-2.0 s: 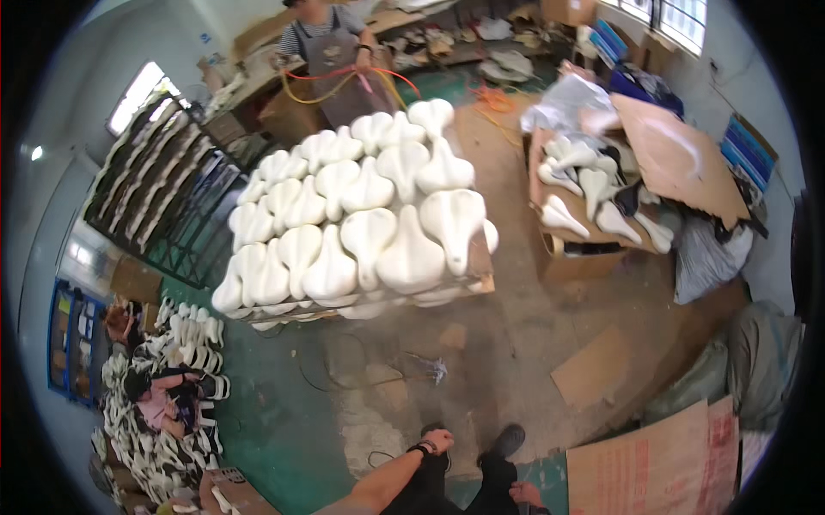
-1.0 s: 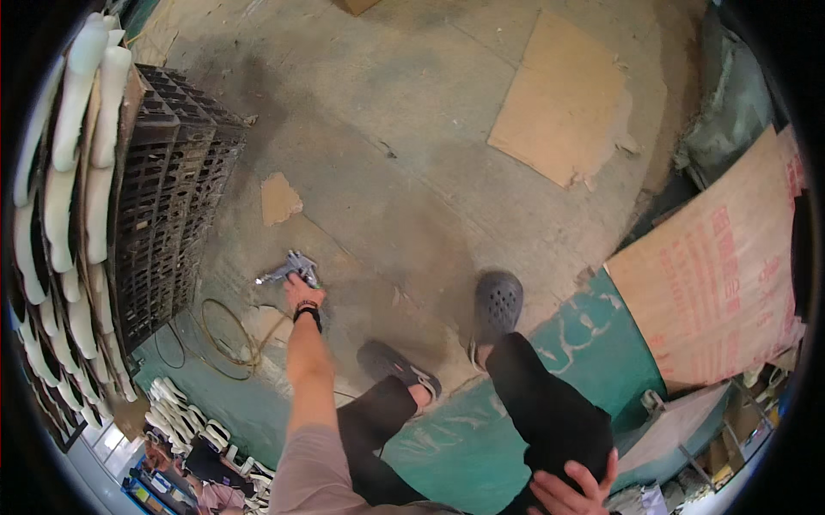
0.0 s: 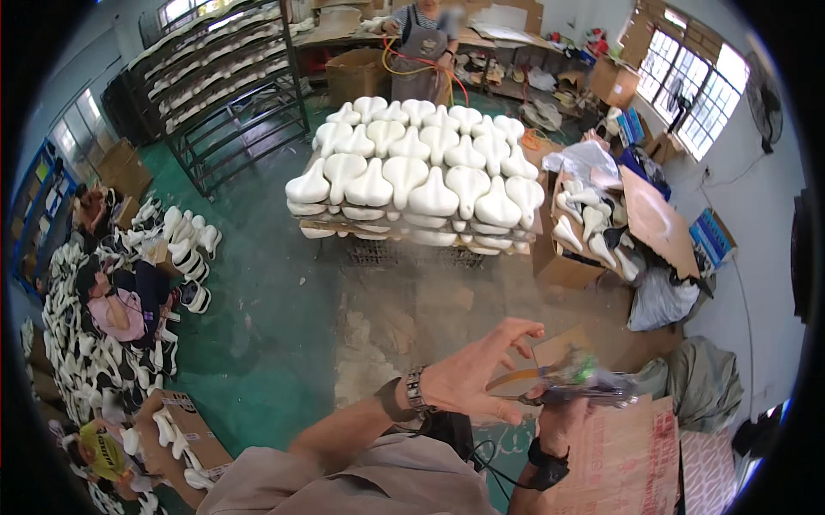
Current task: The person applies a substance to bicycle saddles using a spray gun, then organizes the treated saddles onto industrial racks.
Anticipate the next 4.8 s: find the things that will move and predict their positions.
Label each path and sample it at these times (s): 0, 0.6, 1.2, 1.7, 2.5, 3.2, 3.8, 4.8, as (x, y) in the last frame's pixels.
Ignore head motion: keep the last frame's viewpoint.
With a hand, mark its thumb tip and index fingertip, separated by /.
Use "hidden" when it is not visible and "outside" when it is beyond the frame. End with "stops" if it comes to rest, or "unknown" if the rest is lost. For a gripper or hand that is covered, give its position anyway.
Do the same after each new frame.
metal spray gun with green nozzle: (588, 385) (729, 271) (388, 271) (357, 227) (358, 242) (415, 234) (465, 231) (517, 259)
yellow spray gun hose: (513, 379) (431, 321) (305, 241) (277, 226) (280, 223) (318, 215) (358, 216) (384, 220)
left hand: (527, 413)/(545, 351) (290, 354)/(283, 358) (270, 295)/(261, 303) (257, 273)/(250, 292) (260, 270)/(253, 288) (297, 274)/(284, 283) (339, 281)/(326, 295) (366, 273)/(352, 284)
right hand: (574, 391)/(577, 368) (686, 203)/(691, 185) (289, 185)/(299, 163) (251, 164)/(261, 144) (263, 165)/(265, 142) (335, 161)/(330, 137) (393, 155)/(381, 131) (451, 166)/(429, 142)

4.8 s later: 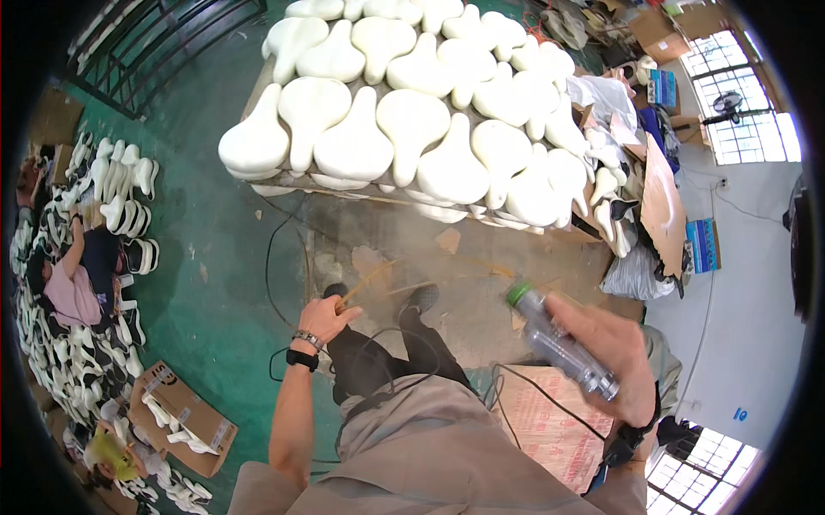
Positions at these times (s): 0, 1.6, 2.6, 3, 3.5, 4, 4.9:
metal spray gun with green nozzle: (559, 341) (643, 322) (664, 311) (683, 294) (676, 316) (679, 344) (690, 311)
yellow spray gun hose: (393, 268) (495, 286) (560, 278) (580, 266) (592, 282) (591, 298) (609, 289)
left hand: (359, 310)/(338, 315) (438, 302)/(422, 313) (493, 298)/(476, 308) (505, 290)/(486, 301) (519, 308)/(509, 312) (520, 313)/(502, 323) (543, 302)/(528, 310)
right hand: (572, 355)/(559, 289) (641, 345)/(645, 293) (663, 326)/(668, 284) (677, 315)/(685, 277) (675, 330)/(681, 293) (677, 358)/(685, 322) (685, 321)/(694, 292)

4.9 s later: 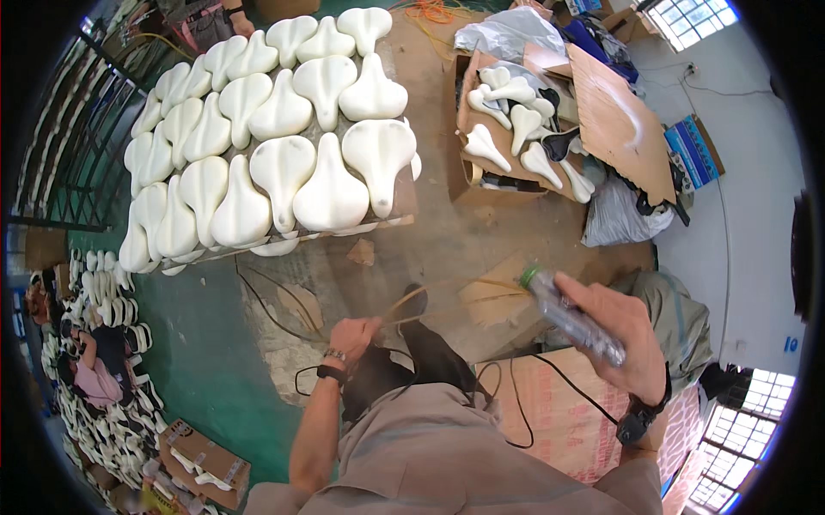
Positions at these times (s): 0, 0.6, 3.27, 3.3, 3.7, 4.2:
metal spray gun with green nozzle: (571, 317) (489, 282) hidden hidden hidden hidden
yellow spray gun hose: (419, 294) (412, 331) hidden hidden hidden hidden
board of white foam saddles: (264, 135) (264, 135) (142, 148) (141, 148) (129, 138) (129, 158)
left hand: (376, 318)/(372, 329) (272, 282)/(279, 276) (91, 223)/(91, 223) (91, 222)/(91, 222) (83, 212)/(84, 212) (93, 209)/(96, 208)
right hand: (571, 337)/(563, 273) (480, 275)/(481, 277) (201, 212)/(217, 211) (194, 212)/(208, 213) (118, 215)/(123, 228) (103, 241)/(104, 247)

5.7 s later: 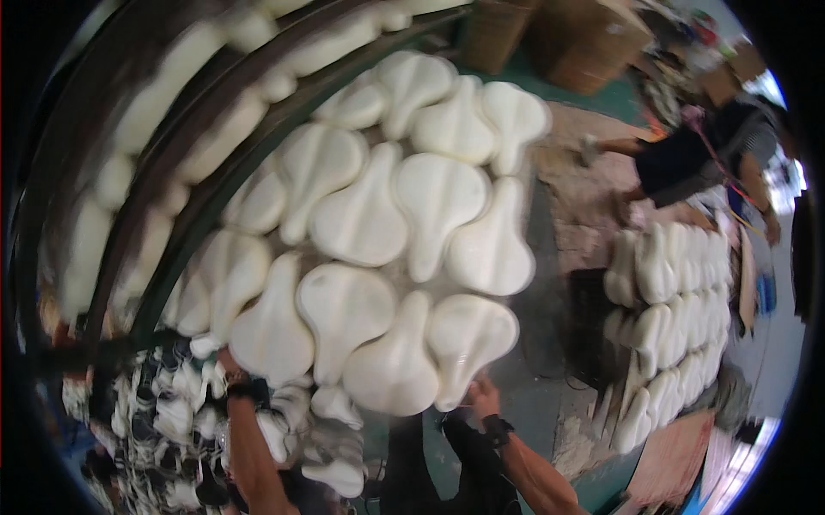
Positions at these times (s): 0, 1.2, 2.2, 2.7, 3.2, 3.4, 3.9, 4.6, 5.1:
board of white foam saddles: (367, 232) (327, 198) (360, 149) (365, 73) (335, 81) stops
left hand: (233, 344)/(225, 336) (190, 335)/(184, 328) (239, 269)/(235, 264) (300, 222)/(309, 215) (436, 336)/(427, 328) (435, 387)/(430, 386) (554, 439)/(545, 442) (630, 436)/(626, 435) (595, 406)/(584, 403)
right hand: (460, 381)/(460, 372) (416, 366)/(416, 362) (484, 146)/(475, 154) (438, 49)/(444, 62) (597, 324)/(591, 318) (649, 392)/(645, 382) (622, 478)/(623, 476) (628, 501)/(627, 499) (608, 489)/(605, 495)

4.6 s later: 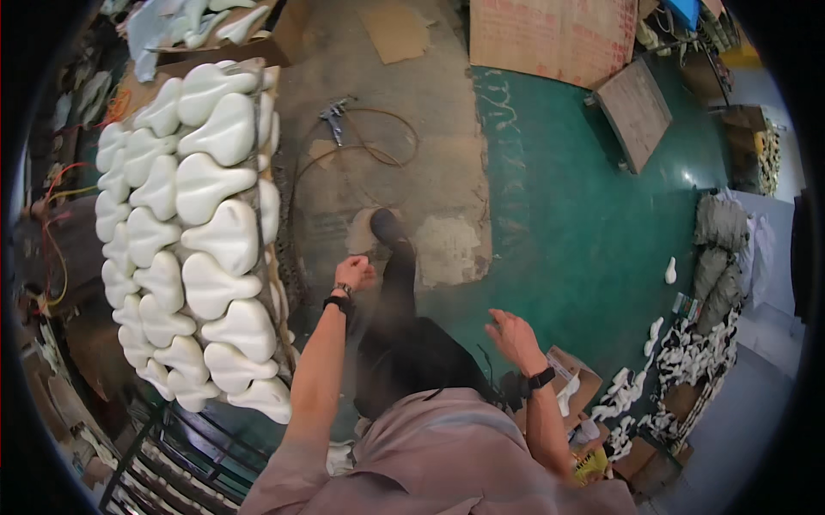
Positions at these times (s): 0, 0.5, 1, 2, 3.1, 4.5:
metal spray gun with green nozzle: (334, 118) (334, 118) (362, 135) (325, 266) hidden (372, 401)
yellow spray gun hose: (376, 148) (376, 148) (403, 159) (413, 408) (397, 461) (388, 451)
left hand: (367, 261)/(368, 261) (375, 215)/(371, 226) (373, 163)/(374, 158) (436, 426)/(430, 416) (389, 414)/(389, 413) (403, 420)/(407, 424)
right hand: (491, 329)/(495, 315) (487, 286)/(498, 293) (508, 240)/(515, 248) (389, 417)/(378, 405) unknown

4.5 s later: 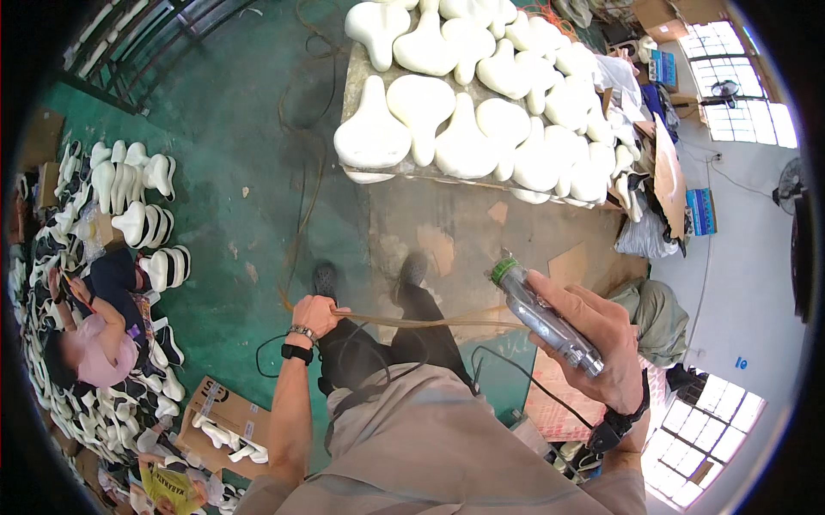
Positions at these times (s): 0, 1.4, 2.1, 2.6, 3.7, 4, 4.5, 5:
metal spray gun with green nozzle: (544, 317) (603, 300) (619, 273) (647, 274) (645, 284) (643, 289) (659, 282) (656, 272)
yellow spray gun hose: (412, 322) (489, 306) (535, 302) (560, 301) (575, 309) (571, 314) (587, 319) (603, 297)
left hand: (348, 312)/(331, 314) (422, 308)/(410, 308) (482, 308)/(469, 314) (501, 305)/(486, 311) (522, 308)/(511, 310) (521, 315)/(506, 319) (540, 320)/(529, 322) (567, 304)/(556, 307)
right hand: (541, 335)/(543, 270) (639, 298)/(639, 253) (660, 278)/(663, 244) (677, 278)/(681, 250) (678, 287)/(681, 262) (676, 298)/(679, 273) (684, 297)/(690, 274) (689, 273)/(693, 252)

